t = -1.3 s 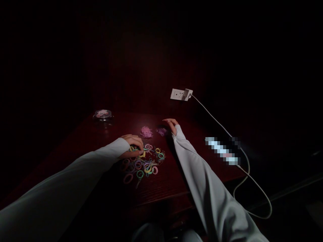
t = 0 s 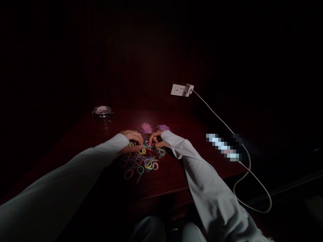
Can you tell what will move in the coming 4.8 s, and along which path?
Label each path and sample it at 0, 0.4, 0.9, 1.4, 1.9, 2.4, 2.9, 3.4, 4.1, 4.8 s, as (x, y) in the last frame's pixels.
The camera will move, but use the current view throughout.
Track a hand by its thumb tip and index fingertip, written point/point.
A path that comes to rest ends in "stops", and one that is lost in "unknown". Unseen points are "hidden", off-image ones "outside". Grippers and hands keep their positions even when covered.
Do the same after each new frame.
left hand: (144, 146)/(141, 150) (143, 145)/(141, 149) (144, 143)/(140, 143) (144, 142)/(145, 142) (144, 142)/(142, 145) (140, 142)/(128, 143) (141, 143)/(144, 146) (141, 142)/(145, 143) (142, 143)/(142, 147) (139, 144)/(142, 147)
right hand: (152, 146)/(150, 145) (151, 144)/(151, 142) (145, 137)/(145, 136) (144, 134)/(144, 134) (147, 130)/(146, 130) (154, 124)/(153, 124) (156, 134)/(153, 141) (151, 144)/(147, 147) (149, 145)/(148, 147) (146, 150)/(147, 149)

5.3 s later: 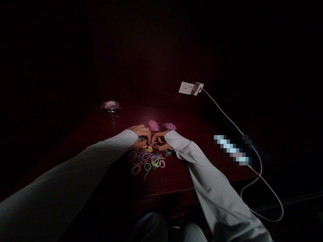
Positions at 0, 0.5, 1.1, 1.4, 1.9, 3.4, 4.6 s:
small pink rubber band: hidden (153, 145) (158, 127) hidden hidden hidden hidden
left hand: (146, 140)/(148, 144) (147, 139)/(149, 143) (146, 133)/(148, 138) (147, 134)/(149, 139) (152, 149)/(157, 139) (146, 126)/(144, 131) (147, 130)/(144, 135)
right hand: (155, 148)/(153, 145) (154, 146)/(153, 145) (156, 125)/(159, 126) (159, 121)/(159, 121) (154, 123)/(156, 129) (153, 141)/(153, 137) (150, 145)/(152, 145)

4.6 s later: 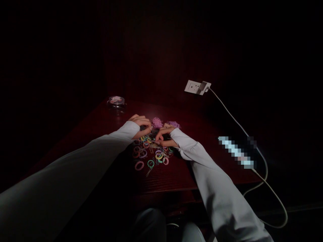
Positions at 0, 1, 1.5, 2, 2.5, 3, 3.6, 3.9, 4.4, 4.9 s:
small purple rubber band: (156, 141) (176, 117) hidden hidden hidden hidden hidden hidden hidden hidden
left hand: (152, 127)/(148, 132) (153, 132)/(150, 135) (154, 150)/(157, 138) (154, 149)/(150, 138) (155, 147)/(150, 139) (155, 142)/(149, 139) stops
right hand: (154, 142)/(156, 142) (175, 113)/(174, 121) (161, 152)/(158, 144) (159, 148)/(160, 139) (158, 149)/(159, 141) (160, 154)/(161, 148) (161, 151)/(161, 150) (161, 149)/(162, 148) (163, 150)/(163, 145) unknown

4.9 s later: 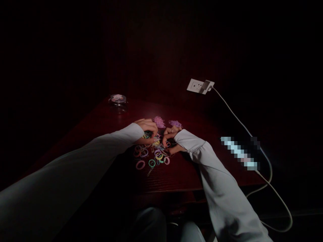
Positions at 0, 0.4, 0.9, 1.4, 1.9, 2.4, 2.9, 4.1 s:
small purple rubber band: hidden hidden hidden hidden (164, 142) (162, 137) (181, 117) hidden
left hand: (157, 140)/(151, 139) (157, 140)/(151, 140) (158, 144)/(153, 142) (162, 145)/(160, 140) (163, 140)/(160, 142) (161, 134)/(160, 136) (158, 132)/(162, 130) (157, 136)/(158, 136)

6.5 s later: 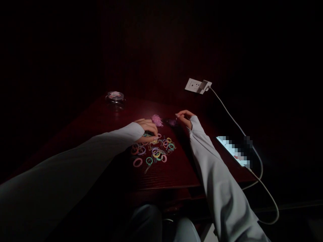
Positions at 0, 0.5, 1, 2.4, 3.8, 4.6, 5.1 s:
small purple rubber band: hidden hidden hidden (158, 149) (168, 122) (174, 119) hidden
left hand: (157, 137)/(156, 139) (156, 135)/(157, 137) (156, 136)/(157, 137) (150, 147)/(158, 140) (149, 115)/(149, 121) (147, 118)/(146, 122) (145, 117)/(146, 123)

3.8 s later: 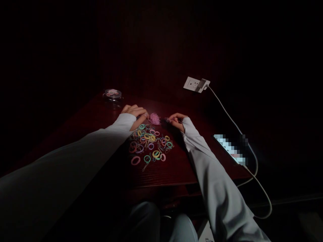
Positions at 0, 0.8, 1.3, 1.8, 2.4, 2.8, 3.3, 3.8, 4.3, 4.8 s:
small purple rubber band: (167, 120) (172, 117) hidden hidden hidden hidden hidden hidden hidden hidden
small pink rubber band: hidden hidden hidden hidden hidden hidden hidden hidden (151, 134) (162, 117)
left hand: (147, 114)/(148, 119) (145, 116)/(144, 120) (144, 115)/(144, 122) (146, 114)/(147, 122) (144, 109)/(142, 119) (145, 109)/(142, 121) (146, 110)/(143, 122) stops
right hand: (166, 119)/(169, 121) (171, 114)/(172, 119) (162, 116)/(152, 127) (155, 124)/(147, 130) (157, 120)/(149, 130) (155, 122)/(151, 133) (150, 132)/(150, 137) (150, 137)/(149, 135) (149, 134)/(150, 134) (161, 113)/(163, 118)

